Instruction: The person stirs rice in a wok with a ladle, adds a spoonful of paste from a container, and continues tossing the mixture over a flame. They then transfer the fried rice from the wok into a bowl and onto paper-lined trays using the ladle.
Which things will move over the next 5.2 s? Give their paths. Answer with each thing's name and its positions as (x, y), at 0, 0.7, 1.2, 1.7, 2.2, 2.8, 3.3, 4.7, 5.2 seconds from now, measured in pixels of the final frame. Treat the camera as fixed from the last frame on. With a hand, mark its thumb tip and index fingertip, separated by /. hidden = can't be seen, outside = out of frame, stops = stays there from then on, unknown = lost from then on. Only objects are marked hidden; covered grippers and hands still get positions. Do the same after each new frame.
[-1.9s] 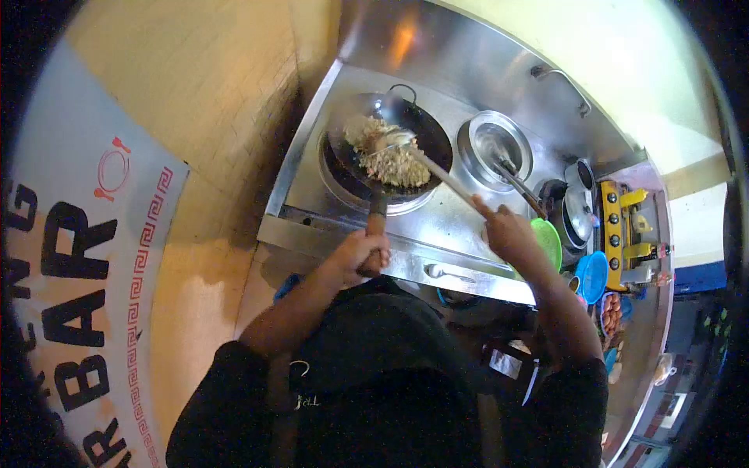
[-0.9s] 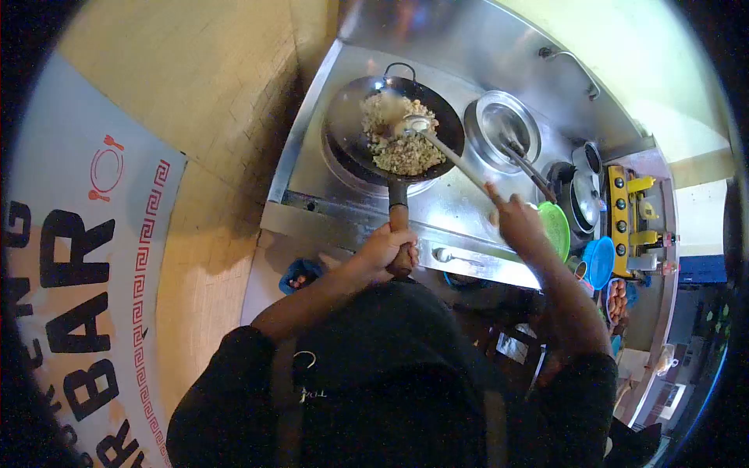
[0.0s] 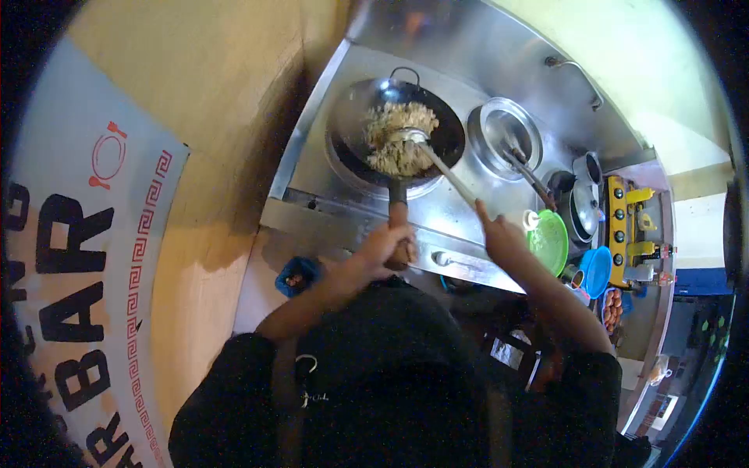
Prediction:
long metal ladle: (452, 178) (451, 154) (444, 145) (441, 192) (405, 190) stops
clear plastic container of orange paste: hidden hidden hidden hidden hidden outside outside (501, 253) (435, 172)
small purple spoon: hidden hidden hidden hidden hidden outside outside (496, 269) (494, 180)
left hand: (410, 230)/(409, 231) (390, 214)/(392, 220) (355, 254)/(364, 259) (379, 273)/(373, 274) (360, 304)/(354, 299) outside/(319, 463) outside (492, 287)/(494, 217) (439, 196)/(404, 156)
right hand: (490, 222)/(480, 194) (458, 182)/(459, 168) (472, 187)/(466, 162) (474, 233)/(470, 197) (421, 372)/(440, 358) outside outside (512, 275)/(505, 280) (516, 186)/(512, 195)

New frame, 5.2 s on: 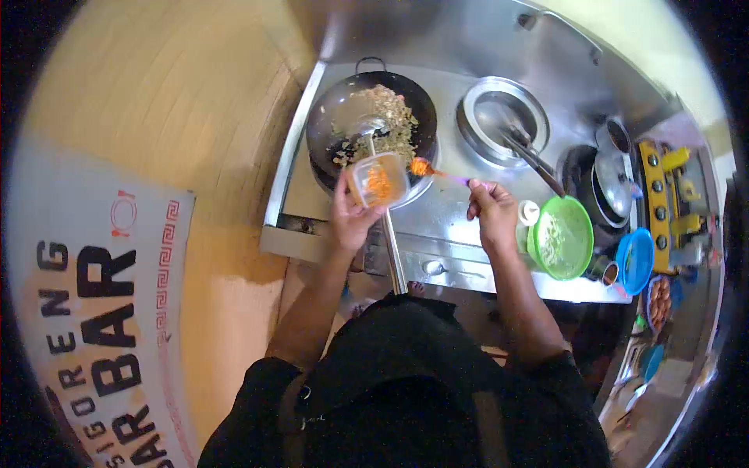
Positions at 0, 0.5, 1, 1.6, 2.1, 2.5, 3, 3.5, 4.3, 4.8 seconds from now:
black wok with wooden handle: (371, 126) (371, 126) (371, 126) (371, 126) (371, 126) (371, 126) (371, 126) (363, 139) (356, 129) (356, 129)
long metal ladle: (384, 211) (384, 211) (384, 211) (389, 203) (392, 197) (395, 192) (421, 169) (414, 191) (433, 172) (396, 164)
clear plastic container of orange paste: (378, 181) (283, 237) (313, 245) (294, 438) outside hidden hidden hidden hidden hidden
small purple spoon: (446, 175) (420, 115) (377, 188) (279, 441) hidden hidden hidden hidden hidden hidden
left hand: (380, 207)/(345, 172) (293, 247)/(268, 232) (314, 265)/(298, 236) (301, 449)/(296, 444) outside/(320, 467) (279, 403)/(280, 400) (345, 247)/(371, 251) (370, 243)/(369, 250) (379, 268)/(385, 268) (337, 244)/(355, 261)
right hand: (473, 178)/(473, 189) (439, 113)/(442, 121) (410, 182)/(410, 193) (263, 407)/(245, 394) (270, 317)/(269, 286) (389, 238)/(395, 214) (438, 211)/(439, 187) (441, 252)/(439, 217) (455, 219)/(447, 187) (411, 204)/(409, 175)

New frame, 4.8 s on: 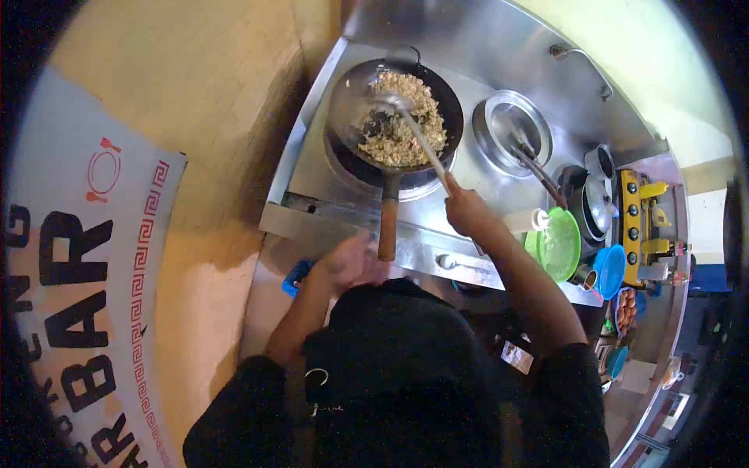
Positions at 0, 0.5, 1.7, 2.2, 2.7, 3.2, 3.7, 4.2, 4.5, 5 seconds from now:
black wok with wooden handle: (394, 115) (399, 122) (391, 159) (393, 116) (395, 113) (395, 121) (393, 114) (394, 120) (393, 115) (390, 114)
long metal ladle: (431, 157) (507, 177) (461, 240) (455, 193) (418, 166) (494, 178) (420, 171) (469, 169) (446, 163) (448, 164)
left hand: (371, 231)/(388, 250) (418, 225)/(414, 233) (379, 282)/(375, 295) (386, 225)/(387, 222) (383, 220)/(383, 217) (403, 220)/(399, 227) (386, 224)/(382, 226) (400, 221)/(395, 227) (392, 219)/(390, 223) (392, 220)/(388, 222)
right hand: (454, 199)/(452, 171) (561, 227)/(546, 194) (508, 295)/(500, 257) (500, 247)/(489, 214) (454, 221)/(445, 185) (542, 221)/(527, 190) (457, 224)/(449, 191) (505, 210)/(498, 183) (459, 184)/(460, 174) (470, 199)/(472, 182)

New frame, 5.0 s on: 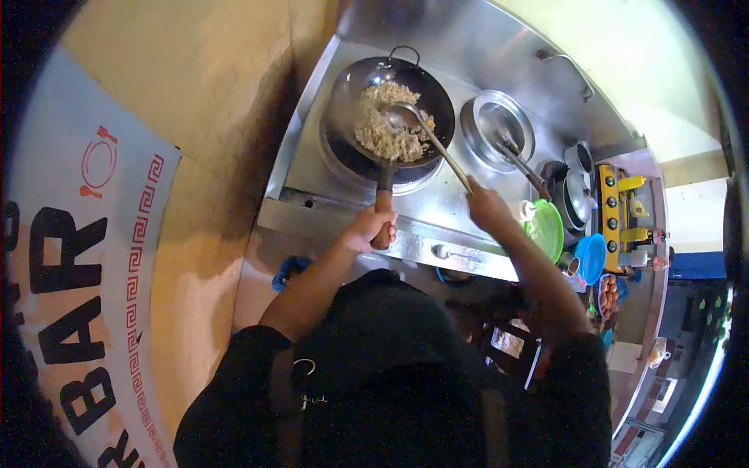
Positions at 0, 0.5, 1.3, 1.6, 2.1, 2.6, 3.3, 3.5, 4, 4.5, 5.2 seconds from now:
black wok with wooden handle: (390, 111) (396, 122) (396, 121) (393, 112) (407, 134) (392, 115) (394, 113) (398, 116) (397, 118) (403, 126) (409, 147)
long metal ladle: (448, 159) (462, 173) (476, 168) (452, 147) (469, 167) (464, 147) (435, 150) (429, 176) (453, 176) (453, 161) (443, 213)
left hand: (396, 211)/(392, 214) (416, 218)/(412, 223) (411, 212)/(408, 217) (399, 215)/(397, 215) (433, 238)/(429, 245) (398, 215)/(394, 217) (398, 213)/(395, 214) (403, 213)/(400, 217) (408, 213)/(404, 217) (423, 221)/(419, 225) (393, 243)/(394, 255)
right hand: (468, 192)/(469, 176) (482, 206)/(475, 180) (524, 216)/(510, 186) (470, 193)/(468, 167) (514, 209)/(501, 181) (477, 192)/(475, 166) (459, 182)/(456, 163) (459, 209)/(453, 181) (479, 214)/(470, 191) (469, 197)/(464, 168) (488, 279)/(475, 238)

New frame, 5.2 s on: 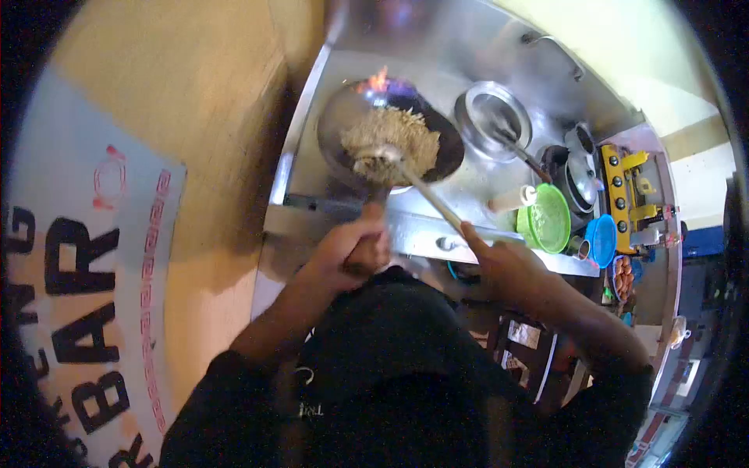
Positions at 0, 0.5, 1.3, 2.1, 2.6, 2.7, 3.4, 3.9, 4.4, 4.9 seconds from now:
black wok with wooden handle: (391, 138) (386, 143) (392, 128) (381, 115) (386, 114) (384, 118) (382, 126) (382, 112) (382, 121) (379, 115)
long metal ladle: (433, 199) (443, 213) (437, 194) (457, 170) (412, 154) (433, 173) (466, 153) (439, 133) (438, 155) (454, 142)
left hand: (383, 230)/(385, 242) (386, 250)/(388, 267) (387, 244)/(388, 252) (441, 116)/(460, 137) (375, 196)/(378, 204) (390, 202)/(392, 211) (389, 197)/(386, 205) (382, 205)/(379, 211) (399, 210)/(395, 219) (389, 207)/(384, 213)
right hand: (485, 260)/(468, 221) (465, 261)/(460, 223) (474, 261)/(462, 219) (470, 222)/(471, 185) (445, 193)/(439, 168) (469, 220)/(458, 188) (516, 195)/(499, 165) (461, 183)/(458, 156) (472, 200)/(463, 173) (484, 176)/(476, 151)

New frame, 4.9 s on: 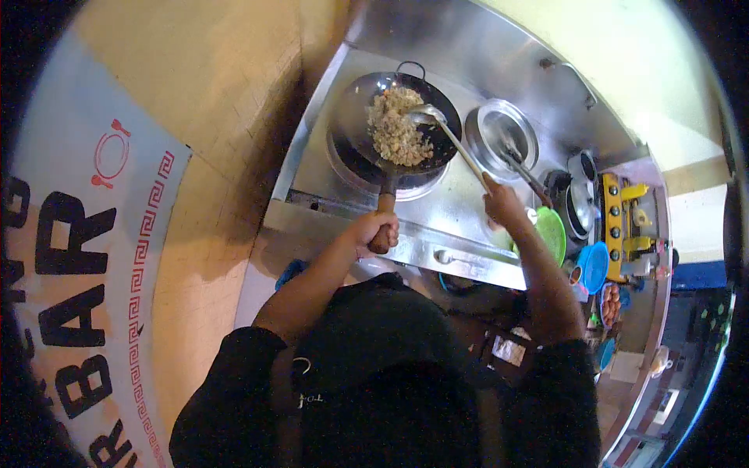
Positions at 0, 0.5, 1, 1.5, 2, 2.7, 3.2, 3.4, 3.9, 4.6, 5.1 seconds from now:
black wok with wooden handle: (397, 123) (397, 118) (403, 134) (400, 124) (405, 131) (401, 125) (394, 114) (394, 114) (402, 123) (433, 137) (503, 181)
long metal ladle: (466, 158) (428, 152) (437, 170) (448, 176) (447, 151) (466, 171) (444, 160) (424, 148) (440, 183) (427, 202) (427, 202)
left hand: (396, 217)/(391, 221) (393, 215)/(390, 218) (412, 228)/(408, 235) (405, 214)/(401, 218) (415, 223)/(411, 227) (401, 213)/(399, 219) (355, 255)/(364, 263) (380, 263)/(381, 267) (384, 220)/(392, 228) (385, 220)/(387, 207) (458, 306)/(442, 296)
right hand: (491, 195)/(486, 170) (448, 180)/(443, 160) (467, 209)/(459, 182) (471, 217)/(466, 187) (463, 193)/(457, 163) (498, 206)/(489, 180) (471, 202)/(461, 174) (456, 197)/(445, 166) (456, 232)/(453, 204) (500, 264)/(494, 256) (598, 351)/(603, 359)

